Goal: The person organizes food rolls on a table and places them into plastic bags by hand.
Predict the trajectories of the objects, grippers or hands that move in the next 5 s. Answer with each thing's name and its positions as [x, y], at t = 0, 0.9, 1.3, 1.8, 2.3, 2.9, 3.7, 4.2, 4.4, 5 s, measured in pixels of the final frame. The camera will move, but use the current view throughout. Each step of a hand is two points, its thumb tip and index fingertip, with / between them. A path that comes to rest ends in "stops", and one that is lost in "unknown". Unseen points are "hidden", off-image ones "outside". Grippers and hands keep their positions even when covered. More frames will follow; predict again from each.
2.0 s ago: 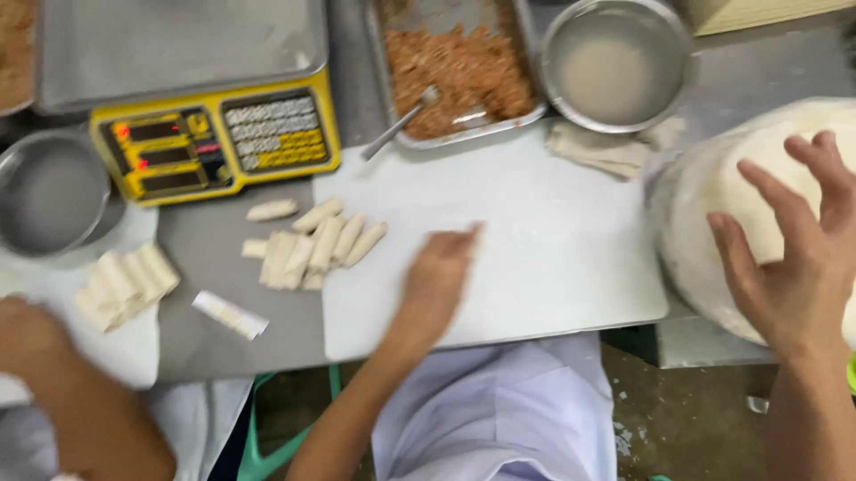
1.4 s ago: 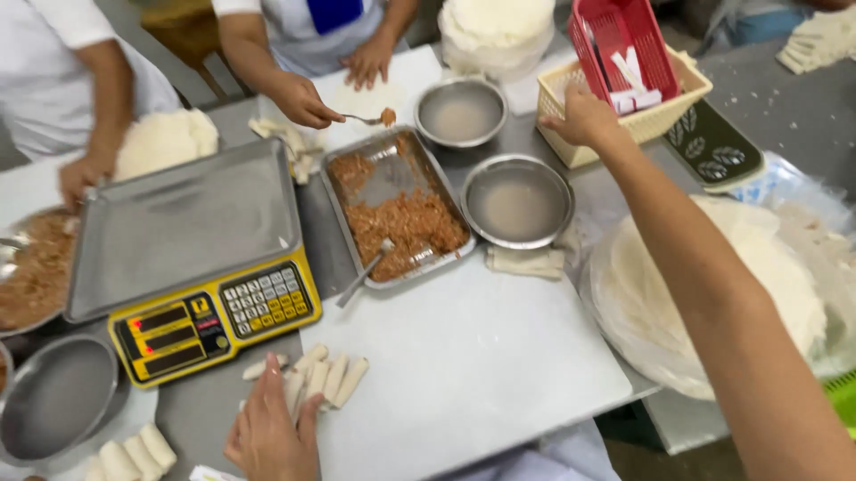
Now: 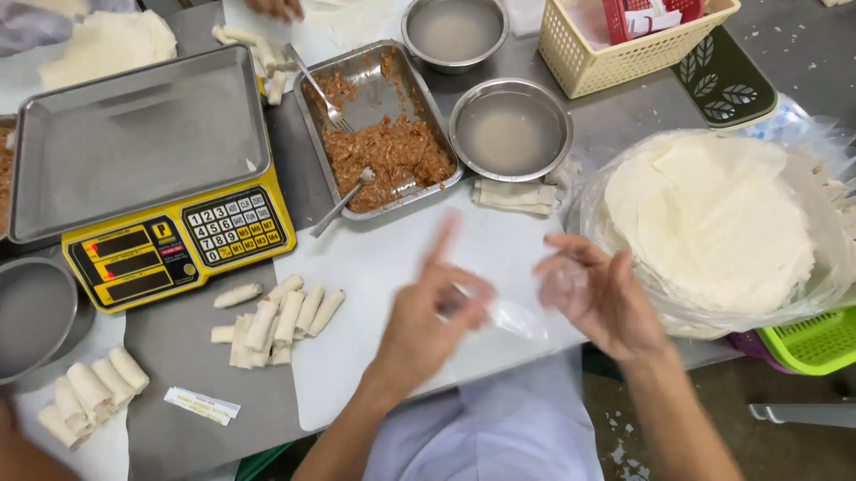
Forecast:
clear plastic bag: [515, 314] [439, 278] [447, 289] [467, 297] [468, 292] [438, 324] [450, 317] [440, 307] stops
white spring roll: [262, 325] [262, 325] [262, 325] [262, 325] [262, 325] [262, 325] [252, 322] [301, 282] [445, 275] [474, 287]
left hand: [490, 304]/[488, 297] [383, 298]/[309, 259] [491, 341]/[416, 267] [531, 383]/[500, 404] [510, 308]/[507, 267] [475, 324]/[437, 251] [277, 344]/[247, 300] [317, 302]/[306, 274] [447, 296]/[445, 264] [255, 301]/[265, 274]
right hand: [623, 252]/[550, 242] [512, 305]/[512, 309] [484, 341]/[500, 325] [525, 307]/[527, 315] [474, 348]/[475, 356] [496, 290]/[490, 277] [473, 273]/[479, 257] [473, 272]/[464, 248] [455, 290]/[443, 260] [482, 293]/[474, 263]

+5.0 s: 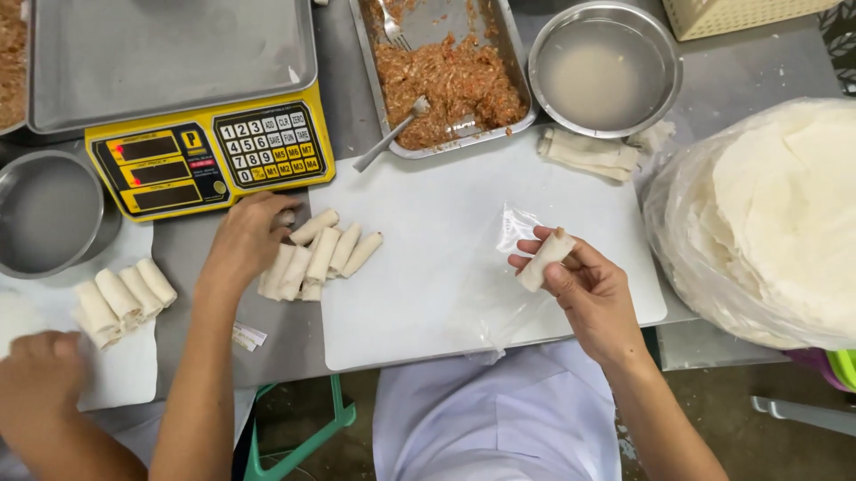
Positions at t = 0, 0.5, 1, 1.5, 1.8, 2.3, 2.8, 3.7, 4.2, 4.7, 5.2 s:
white spring roll: [546, 261] [550, 274] [565, 286] [575, 273] [589, 270] [561, 284] [592, 304] [591, 283] [609, 283] [612, 273] [629, 253]
white spring roll: [284, 216] [284, 203] [551, 260] [563, 254] [582, 251] [545, 273] [578, 293] [572, 270] [588, 270] [595, 255] [620, 236]
white spring roll: [322, 254] [322, 254] [322, 254] [322, 254] [322, 254] [324, 250] [326, 246] [512, 237] [576, 252] [586, 243] [624, 222]
left hand: [287, 233]/[299, 204] [292, 199]/[279, 171] [561, 280]/[552, 226] [580, 307]/[566, 236] [570, 295]/[580, 248] [371, 249]/[356, 210] [327, 276]/[325, 228] [507, 257]/[512, 199] [557, 272]/[576, 228] [573, 278]/[589, 222] [618, 265]/[626, 195]
right hand: [548, 266]/[541, 230] [563, 277]/[546, 249] [567, 286]/[560, 271] [569, 276]/[568, 265] [633, 255]/[573, 225] [594, 242]/[544, 236] [580, 285]/[572, 254] [572, 271]/[558, 222] [585, 265]/[579, 217] [592, 254]/[584, 211] [661, 244]/[635, 203]

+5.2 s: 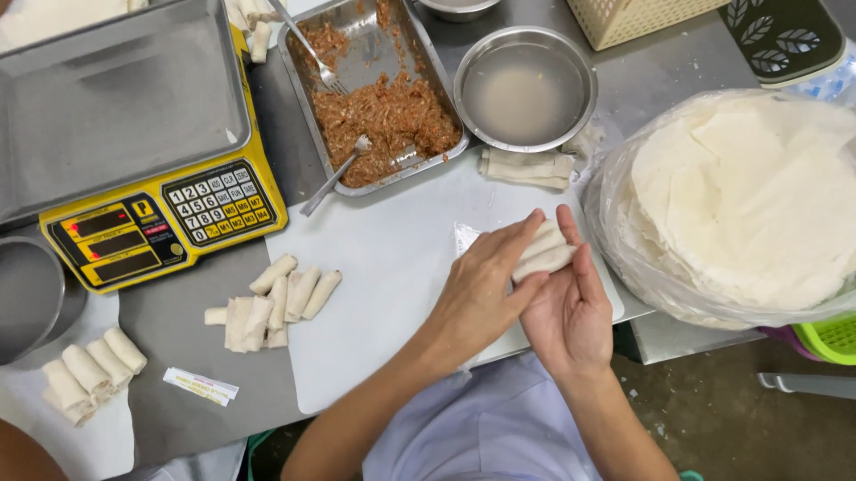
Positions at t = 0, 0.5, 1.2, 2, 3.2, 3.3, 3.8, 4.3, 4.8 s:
clear plastic bag: [465, 243] [465, 243] [465, 243] [479, 298] [512, 291] [510, 289] [558, 304] [499, 230] [491, 252]
white spring roll: [546, 262] [568, 162] [536, 102] [441, 152] hidden hidden [540, 332] [483, 274] [505, 248]
white spring roll: [542, 246] [568, 151] [533, 91] [425, 151] hidden hidden [534, 318] [518, 290] [493, 244]
white spring roll: [540, 232] [562, 139] [525, 81] [404, 146] hidden hidden [532, 303] [513, 277] [485, 240]
left hand: [546, 273]/[542, 207] [546, 164]/[565, 116] [514, 106]/[535, 53] [391, 158]/[406, 121] [461, 347]/[452, 321] [461, 333]/[465, 311] [519, 335]/[535, 304] [485, 289]/[497, 244] [476, 265]/[509, 211]
right hand: [586, 247]/[561, 210] [693, 304]/[713, 270] [458, 412]/[468, 374] [457, 363]/[461, 363] [437, 335]/[441, 332] [448, 322]/[456, 330] [459, 332]/[459, 328] [493, 367]/[516, 308] [477, 417]/[477, 369]

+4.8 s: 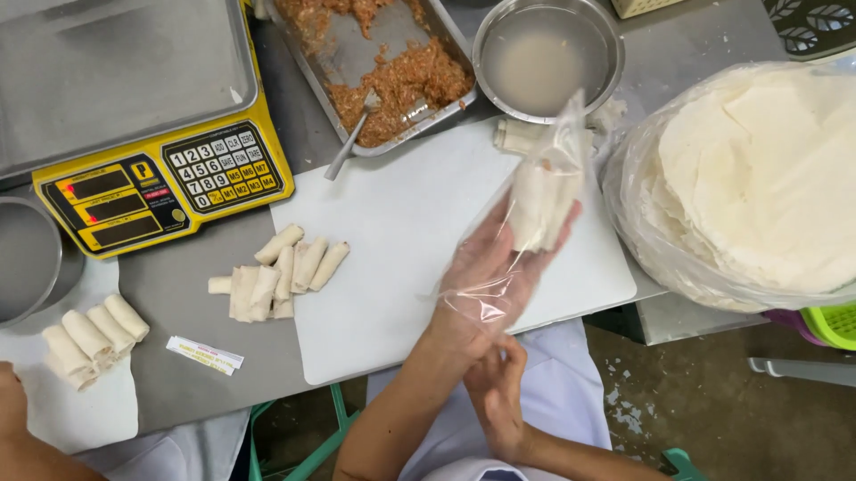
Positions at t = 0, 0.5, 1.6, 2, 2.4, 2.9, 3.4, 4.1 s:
clear plastic bag: [522, 220] [516, 266] [481, 291] [476, 295] [456, 293] [414, 331] stops
white spring roll: [562, 207] [563, 218] [520, 267] [519, 275] stops
white spring roll: [544, 204] [547, 214] [509, 260] [507, 272] stops
white spring roll: [527, 203] [529, 209] [500, 254] [482, 261] [462, 269] [462, 269] [462, 269] hidden
white spring roll: [263, 291] [263, 291] [263, 291] [263, 291] [263, 291] [258, 285] [310, 254] [468, 257]
left hand: [508, 233]/[538, 179] [546, 260]/[520, 184] [501, 292]/[492, 240] [490, 289]/[499, 239] [425, 380]/[440, 365] [253, 303]/[249, 281] [299, 275]/[295, 248] [300, 269]/[300, 247]
right hand: [494, 389]/[494, 343] [474, 330]/[440, 332] [475, 391]/[482, 385] [498, 215]/[499, 210] [486, 209]/[484, 215] [482, 208]/[473, 201] [397, 284]/[378, 244] [474, 262]/[464, 224]

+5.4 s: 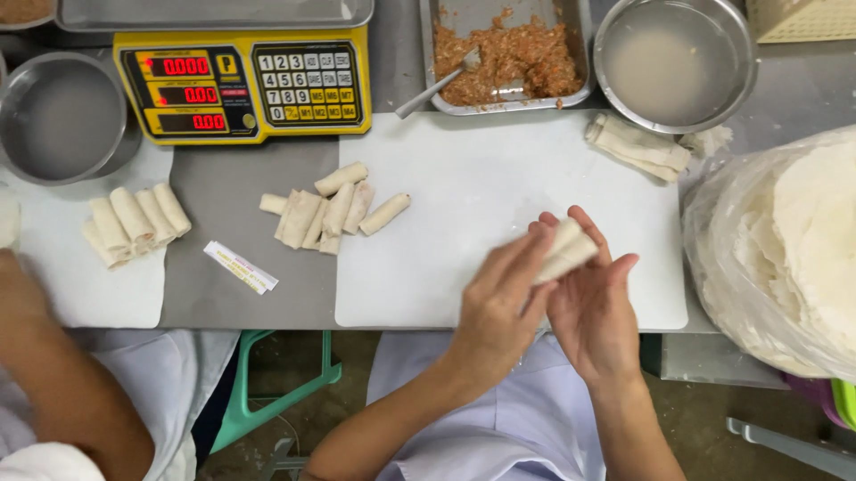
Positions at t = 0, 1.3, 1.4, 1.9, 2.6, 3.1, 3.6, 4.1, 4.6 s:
white spring roll: [568, 259] [618, 295] [620, 294] [631, 263] [647, 253] [686, 96] [662, 85] [695, 56] [669, 46]
white spring roll: [559, 240] [602, 281] [605, 280] [625, 247] [653, 237] [711, 84] [682, 78] [724, 35] [690, 23]
white spring roll: [384, 214] [576, 257] [579, 256] [613, 233] [642, 222] [696, 74] [673, 68] hidden hidden
left hand: [557, 284]/[554, 234] [577, 265]/[587, 228] [581, 265]/[592, 229] [603, 283]/[612, 224] [647, 271]/[684, 195] [722, 91]/[716, 70] [686, 85]/[687, 69] [669, 43]/[735, 56] [633, 55]/[716, 1]
right hand: [624, 260]/[572, 219] [603, 280]/[593, 234] [604, 278]/[596, 227] [623, 253]/[608, 216] [747, 282]/[713, 229] [646, 268]/[654, 251] [644, 265]/[652, 251] [644, 268]/[653, 256] [648, 273]/[656, 263]

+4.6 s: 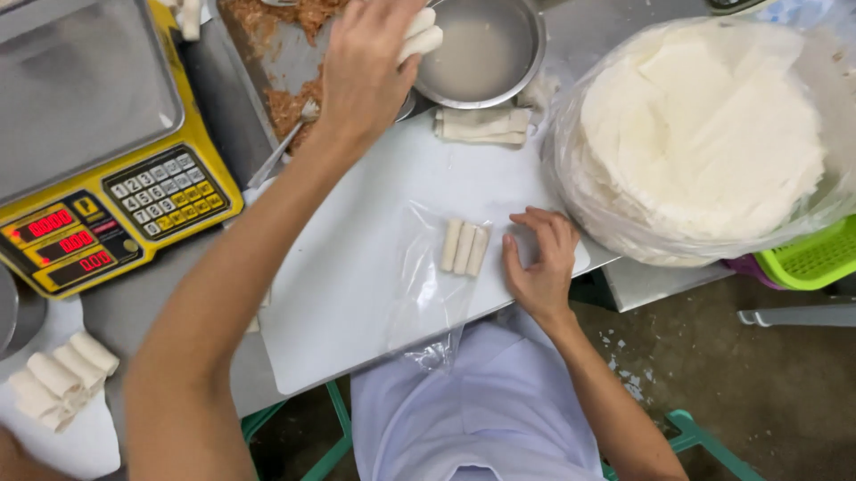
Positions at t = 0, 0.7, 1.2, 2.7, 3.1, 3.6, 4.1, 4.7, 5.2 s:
clear plastic bag: [439, 283] [422, 284] [408, 284] [414, 277] [407, 279] [402, 274] [377, 294] [397, 282] [401, 276]
white spring roll: [477, 251] [477, 251] [463, 259] [461, 259] [458, 251] [444, 265] [444, 265] [447, 271] [448, 271]
white spring roll: [464, 249] [464, 249] [450, 258] [448, 254] [446, 244] [435, 257] [435, 257] [436, 263] [440, 266]
white spring roll: [451, 246] [451, 246] [442, 250] [437, 248] [433, 243] [424, 250] [424, 250] [429, 255] [431, 258]
white spring roll: [423, 44] [394, 408] [370, 352] [411, 285] [412, 277] [413, 244] [413, 244] [422, 246] [422, 248]
white spring roll: [419, 23] [381, 399] [352, 350] [394, 285] [393, 278] [396, 240] [396, 240] [409, 241] [408, 239]
white spring roll: hidden [371, 389] [340, 345] [378, 286] [378, 276] [382, 235] [382, 235] [396, 233] [395, 233]
left hand: [399, 62]/outside [408, 406]/[361, 384] [382, 349]/[345, 345] [359, 313]/[332, 286] [357, 329]/[344, 305] [335, 315]/[332, 295] [322, 349]/[293, 330] [385, 326]/[334, 282] [400, 326]/[341, 262]
right hand: [511, 235]/[514, 224] [409, 367]/[410, 368] [451, 268]/[434, 237] [390, 363]/[397, 296] [397, 295]/[407, 252] [406, 343]/[353, 307] [378, 335]/[373, 279] [423, 215]/[422, 212] [428, 216]/[403, 205]

